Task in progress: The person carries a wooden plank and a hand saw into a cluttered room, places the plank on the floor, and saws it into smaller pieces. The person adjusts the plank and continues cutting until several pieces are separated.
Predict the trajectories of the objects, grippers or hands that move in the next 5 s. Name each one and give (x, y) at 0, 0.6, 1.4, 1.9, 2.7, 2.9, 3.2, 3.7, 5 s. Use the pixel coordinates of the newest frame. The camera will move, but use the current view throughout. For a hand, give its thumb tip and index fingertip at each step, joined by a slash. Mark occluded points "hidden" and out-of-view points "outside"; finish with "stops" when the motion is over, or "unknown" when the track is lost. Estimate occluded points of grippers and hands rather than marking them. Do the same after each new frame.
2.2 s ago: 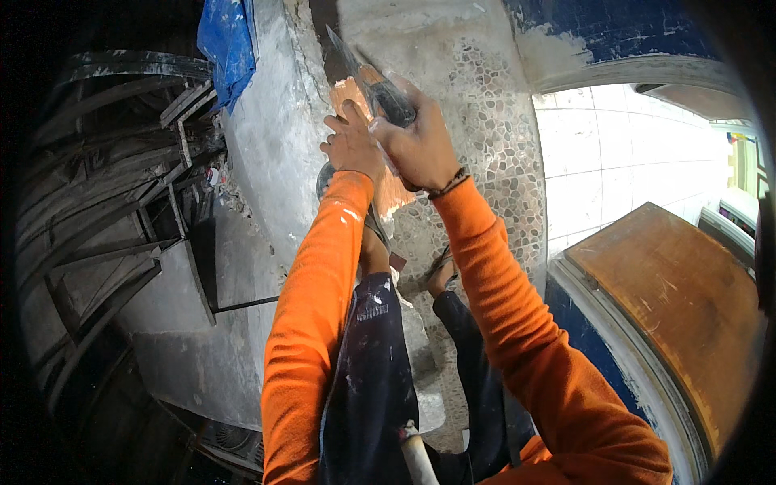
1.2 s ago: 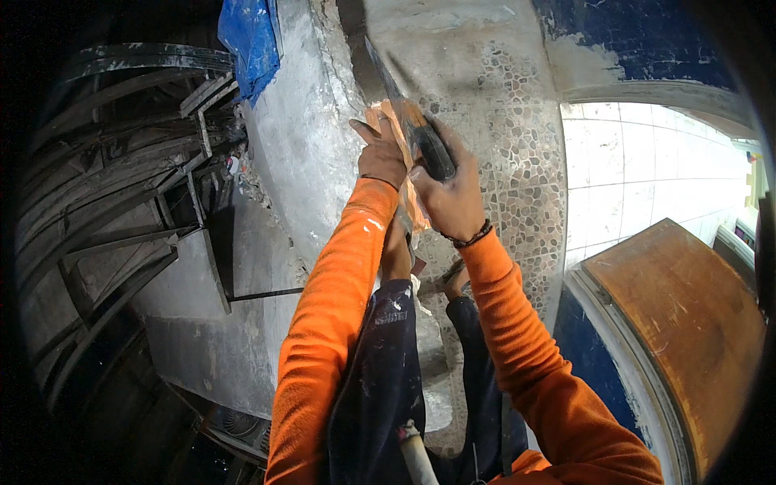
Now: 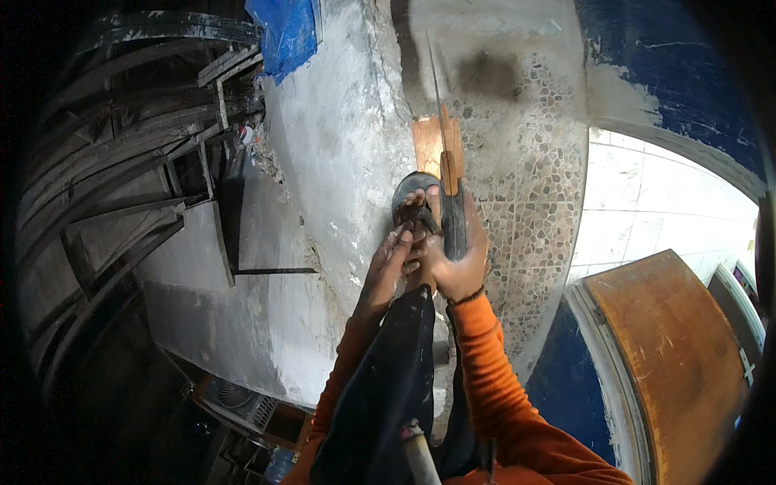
hand saw: (446, 152) (446, 250) (455, 158) (451, 203) (506, 166) (506, 165) (486, 160) (435, 127) (458, 127)
left hand: (408, 235)/(417, 227) (399, 212)/(407, 200) (461, 219)/(477, 220) (480, 271)/(440, 259) (444, 185)/(434, 148) (430, 159)/(420, 128) (421, 168)/(409, 139) (403, 147)/(399, 107) (423, 107)/(414, 102)
right hand: (439, 256)/(467, 208) (437, 326)/(463, 279) (440, 254)/(462, 222) (438, 290)/(458, 256) (500, 240)/(519, 205) (497, 240)/(513, 206) (472, 238)/(496, 196) (437, 196)/(448, 157) (467, 194)/(483, 154)

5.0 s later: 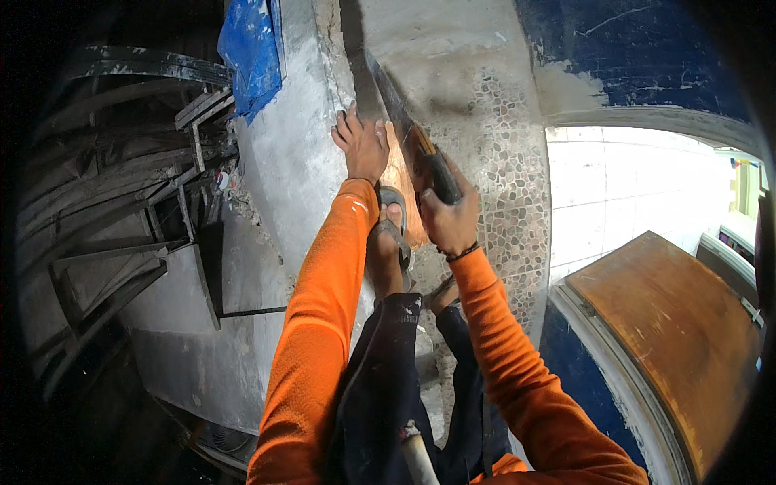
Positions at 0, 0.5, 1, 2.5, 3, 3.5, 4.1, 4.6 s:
hand saw: (410, 131) (411, 134) (402, 149) (411, 209) (415, 204) (415, 165) (418, 204) (406, 153)
wooden plank: (401, 182) (401, 162) (407, 158) (408, 173) (412, 174) (426, 177) (422, 172) (419, 173)
left hand: (382, 125)/(374, 122) (376, 130)/(369, 129) (372, 123)/(371, 131) (372, 128)/(364, 142) (369, 130)/(367, 143) (351, 128)/(355, 135) (377, 127)/(372, 144) (371, 129)/(370, 144)
right hand: (424, 191)/(437, 154) (415, 198)/(436, 164) (393, 222)/(423, 168) (418, 292)/(440, 248) (416, 278)/(433, 238) (400, 255)/(415, 219) (415, 276)/(433, 238) (409, 239)/(424, 203)

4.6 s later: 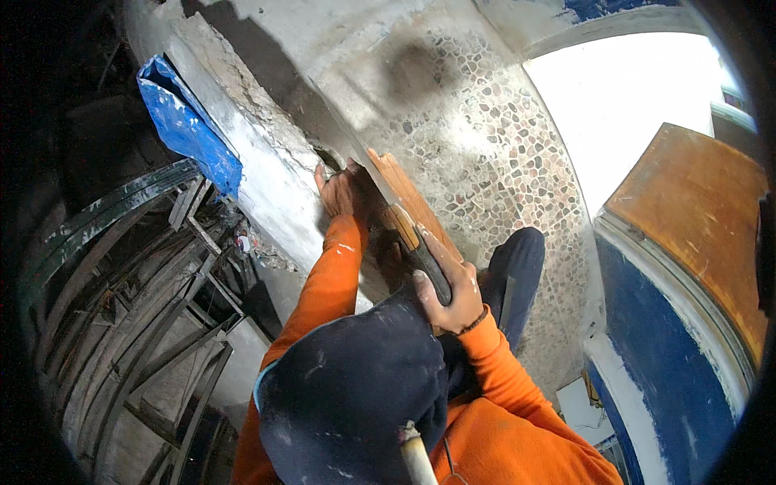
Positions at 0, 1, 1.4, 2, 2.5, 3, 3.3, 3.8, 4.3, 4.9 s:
hand saw: (386, 200) (424, 253) (416, 226) (399, 203) (441, 271) (431, 266) (408, 227) (408, 255) (422, 232) (428, 270)
left hand: (343, 169)/(351, 181) (344, 171)/(348, 177) (350, 170)/(355, 179) (348, 169)/(355, 175) (355, 164)/(357, 177) (356, 156)/(355, 176) (353, 151)/(360, 173) (349, 149)/(349, 166) (351, 149)/(351, 166) (350, 157)/(351, 173)
right hand: (429, 290)/(429, 245) (456, 322)/(456, 279) (459, 311)/(460, 271) (429, 285)/(430, 244) (471, 342)/(477, 299) (465, 348)/(475, 300) (452, 310)/(453, 274) (452, 312)/(455, 276) (461, 296)/(461, 259) (454, 334)/(459, 294)

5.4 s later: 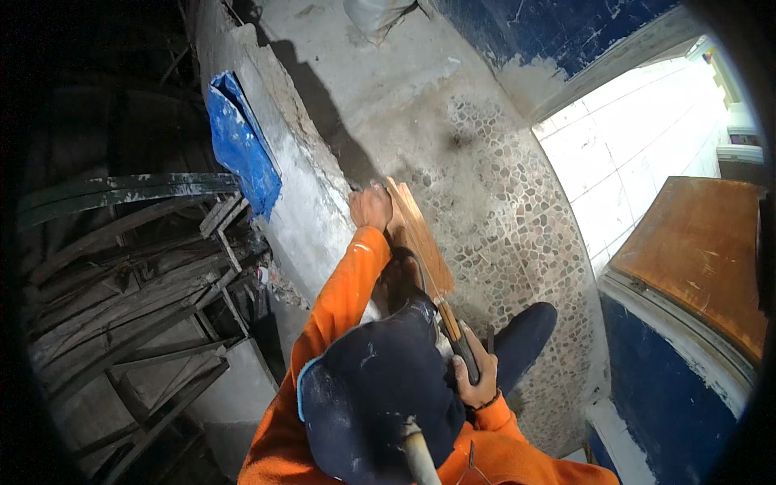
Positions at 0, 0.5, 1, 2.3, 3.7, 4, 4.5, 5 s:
hand saw: (436, 291) (432, 267) (431, 229) (441, 296) (419, 255) (410, 239) (417, 236) (412, 256)
left hand: (378, 183)/(375, 199) (378, 179)/(376, 196) (400, 183)/(393, 195) (371, 180)/(368, 193) (392, 194)/(392, 208) (391, 196)/(391, 206) (382, 194)/(381, 212) (379, 194)/(379, 199)
right hand: (451, 341)/(458, 308) (448, 322)/(454, 291) (446, 284)/(453, 255) (456, 353)/(465, 316) (439, 338)/(448, 283) (431, 326)/(439, 273) (432, 324)/(434, 275) (438, 335)/(442, 283)

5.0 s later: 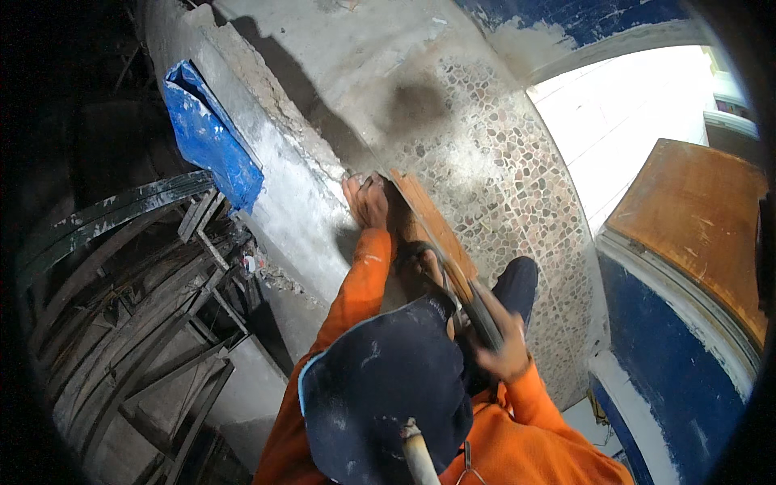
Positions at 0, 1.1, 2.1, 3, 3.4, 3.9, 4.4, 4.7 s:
hand saw: (439, 255) (451, 264) (418, 213) (424, 229) (414, 209) (417, 224) (440, 255) (426, 215)
right hand: (476, 336)/(477, 283) (479, 344)/(482, 294) (458, 300)/(458, 256) (458, 311)/(463, 261) (453, 301)/(457, 255) (452, 299)/(452, 253) (467, 324)/(472, 279) (453, 289)/(463, 247)

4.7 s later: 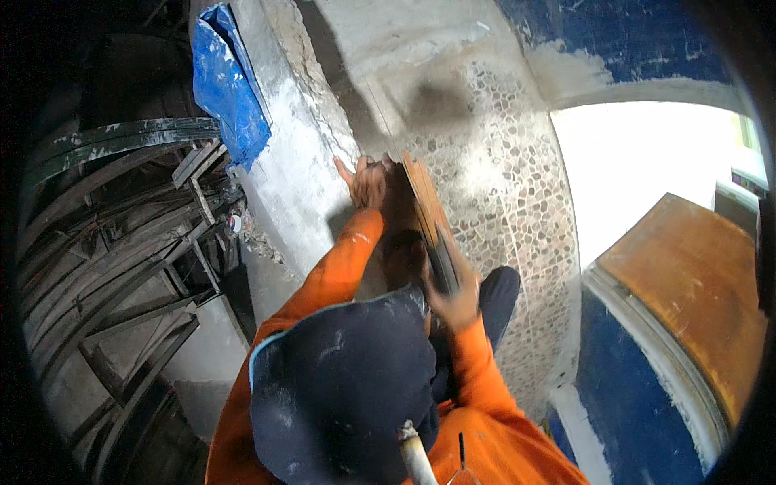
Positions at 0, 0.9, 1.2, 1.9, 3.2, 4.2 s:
hand saw: (417, 206) (413, 195) (444, 283) (411, 214) (421, 207) (447, 255)
right hand: (432, 287)/(449, 245) (428, 275)/(439, 231) (457, 359)/(468, 316) (433, 291)/(443, 248) (439, 283)/(449, 239) (480, 354)/(487, 295)

